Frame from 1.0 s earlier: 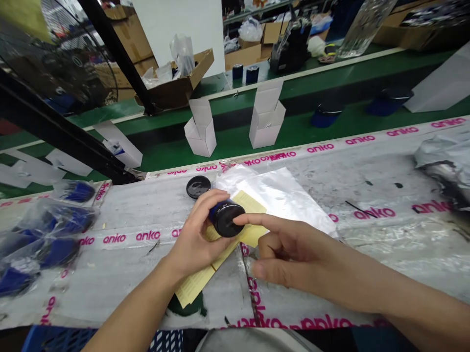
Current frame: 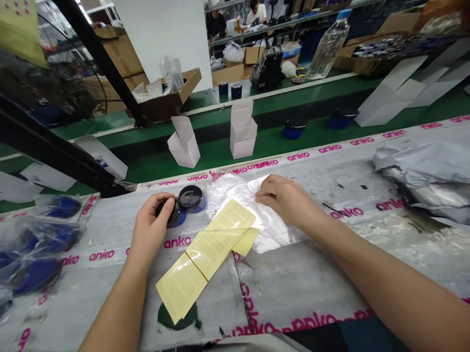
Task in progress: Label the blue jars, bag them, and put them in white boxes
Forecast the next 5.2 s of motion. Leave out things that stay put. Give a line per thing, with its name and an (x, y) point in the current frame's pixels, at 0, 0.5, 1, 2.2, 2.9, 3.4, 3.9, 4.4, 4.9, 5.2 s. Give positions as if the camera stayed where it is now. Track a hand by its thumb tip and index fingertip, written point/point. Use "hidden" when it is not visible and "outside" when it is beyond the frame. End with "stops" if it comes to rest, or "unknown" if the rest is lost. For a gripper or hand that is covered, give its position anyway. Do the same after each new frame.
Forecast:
blue jar with black lid: (170, 211) (168, 214) (168, 214) (168, 214) (168, 214) (169, 217) (162, 222) stops
clear plastic bag: hidden (229, 213) (205, 221) (205, 229) (179, 284) (209, 253) (216, 250) (206, 221) (192, 200) (190, 200)
left hand: (172, 197)/(171, 195) (240, 261)/(231, 213) (214, 226)/(208, 227) (200, 220)/(195, 222) (153, 271)/(160, 277) (171, 227)/(159, 197) (195, 226)/(194, 232) (179, 210)/(183, 215) (174, 196)/(183, 193) (172, 206)/(181, 185)
right hand: (258, 194)/(257, 201) (241, 231)/(242, 248) (207, 221)/(204, 204) (213, 205)/(208, 215) (187, 238)/(195, 230) (184, 227)/(183, 223) (190, 225)/(190, 217) (201, 207)/(203, 207) (202, 190)/(201, 194) (209, 196)/(195, 188)

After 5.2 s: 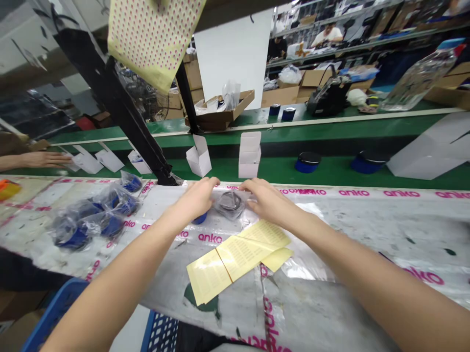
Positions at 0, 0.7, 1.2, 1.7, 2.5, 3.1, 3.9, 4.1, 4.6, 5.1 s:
blue jar with black lid: (200, 217) (200, 217) (200, 217) (200, 217) (201, 202) (213, 199) stops
blue jar with black lid: (229, 203) (228, 199) (216, 195) (180, 152) hidden hidden hidden hidden hidden hidden
clear plastic bag: (229, 203) (230, 201) (216, 194) (182, 151) hidden hidden hidden hidden hidden hidden
stack of clear plastic bags: (301, 240) (301, 240) (301, 240) (301, 240) (301, 240) (301, 240) (276, 221) (284, 225) (285, 230) (278, 229)
left hand: (212, 204)/(223, 188) (227, 198)/(233, 194) (198, 177)/(199, 174) (192, 186)/(194, 186) (207, 212)/(208, 191) (223, 200)/(217, 180) (262, 220)/(254, 222) (258, 215)/(249, 210) (262, 245)/(260, 246) (251, 255)/(248, 243)
right hand: (247, 204)/(235, 194) (231, 193)/(231, 195) (214, 207)/(215, 193) (184, 158)/(183, 149) (183, 165)/(177, 157) (283, 210)/(279, 208) (266, 218)/(260, 223) (273, 211)/(272, 219) (300, 211)/(298, 217) (299, 214)/(296, 220)

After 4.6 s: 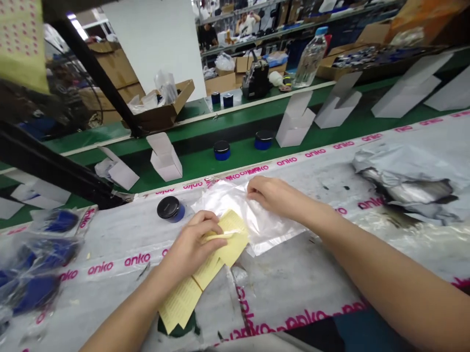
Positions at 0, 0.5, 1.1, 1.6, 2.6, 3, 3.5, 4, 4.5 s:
yellow label sheets: (206, 266) (210, 266) (197, 297) (218, 252) (215, 256) stops
stack of clear plastic bags: (246, 213) (242, 214) (235, 215) (227, 213) stops
blue jar in plastic bag: hidden hidden hidden hidden hidden (44, 255) (91, 210) (134, 163) (134, 172)
open white box: (166, 161) (166, 161) (166, 161) (166, 161) (166, 161) (166, 161) (166, 161) (140, 167) (137, 171)
left hand: (224, 241)/(223, 243) (218, 253)/(213, 242) (195, 302)/(180, 264) (226, 253)/(223, 225) (44, 265)/outside (64, 263)/(64, 242) (94, 216)/(97, 197) (141, 166)/(136, 158) (142, 177)/(141, 174)
right hand: (251, 193)/(251, 200) (251, 196)/(250, 202) (250, 214)/(256, 182) (257, 198)/(250, 180) (195, 214)/(200, 213) (201, 209)/(201, 208) (241, 200)/(238, 206) (239, 202)/(237, 211) (206, 177)/(202, 179)

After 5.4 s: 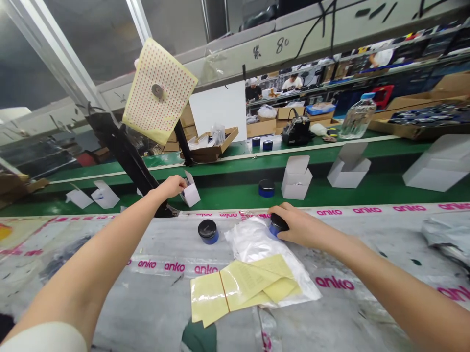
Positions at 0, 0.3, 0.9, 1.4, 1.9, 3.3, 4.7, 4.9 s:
open white box: (190, 193) (189, 193) (188, 193) (183, 194) (184, 194) (172, 195) stops
left hand: (190, 189)/(187, 187) (189, 191)/(187, 189) (180, 187)/(185, 187) (182, 185)/(179, 185) (184, 196)/(186, 195) (259, 286)/(262, 264) (258, 290)/(264, 270) (262, 291)/(264, 268)
right hand: (280, 231)/(267, 215) (211, 211)/(203, 199) (189, 194)/(187, 188) (183, 196)/(182, 189) (237, 186)/(240, 180) (269, 276)/(264, 278) (267, 275)/(266, 281) (265, 272)/(267, 280)

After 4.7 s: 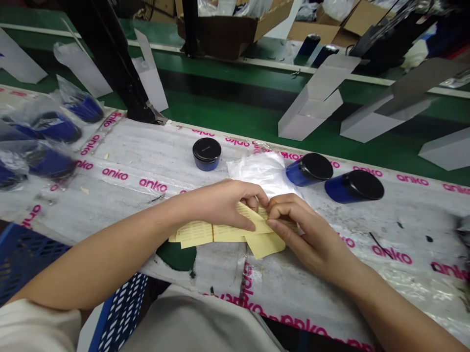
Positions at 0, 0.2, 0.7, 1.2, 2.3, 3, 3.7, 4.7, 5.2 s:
blue jar with black lid: (206, 154) (206, 154) (206, 154) (206, 154) (221, 159) (220, 157) (211, 145) (224, 139) (224, 139)
blue jar with black lid: (309, 169) (309, 169) (309, 169) (309, 169) (309, 169) (309, 169) (309, 169) (293, 168) (282, 179)
left hand: (254, 230)/(268, 212) (260, 233)/(269, 211) (266, 232)/(270, 209) (259, 221)/(267, 206) (226, 172)/(233, 146) (223, 173)/(232, 144) (217, 153)/(217, 120) (289, 181)/(318, 142) (282, 189)/(290, 149)
right hand: (273, 220)/(270, 226) (273, 216)/(273, 225) (271, 216)/(269, 222) (272, 220)/(271, 225) (240, 152)/(244, 163) (254, 147)/(258, 159) (322, 145)/(310, 130) (425, 155)/(396, 160) (318, 178)/(312, 191)

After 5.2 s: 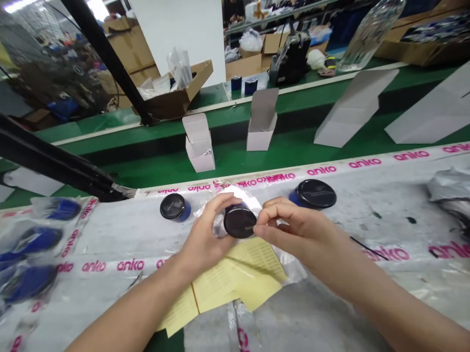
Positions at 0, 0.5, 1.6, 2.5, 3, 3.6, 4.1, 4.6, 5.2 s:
blue jar with black lid: (239, 221) (234, 222) (237, 223) (229, 204) (225, 206) stops
blue jar with black lid: (313, 196) (313, 196) (313, 196) (313, 196) (313, 196) (307, 187) (268, 227) (256, 240) (257, 241)
yellow label sheets: (224, 281) (224, 281) (224, 281) (213, 285) (208, 287) (211, 288) (204, 281) stops
left hand: (243, 231)/(232, 194) (240, 231)/(235, 202) (234, 230)/(237, 208) (229, 228)/(229, 212) (221, 263)/(244, 235) (226, 264)/(234, 259) (271, 266)/(259, 224) (270, 267)/(265, 230) (271, 270)/(258, 223)
right hand: (253, 223)/(258, 234) (244, 228)/(247, 235) (248, 227)/(246, 235) (249, 273)/(244, 265) (245, 263)/(238, 268) (290, 208)/(291, 204) (262, 245)/(269, 203) (283, 259)/(281, 268) (278, 262)/(273, 275)

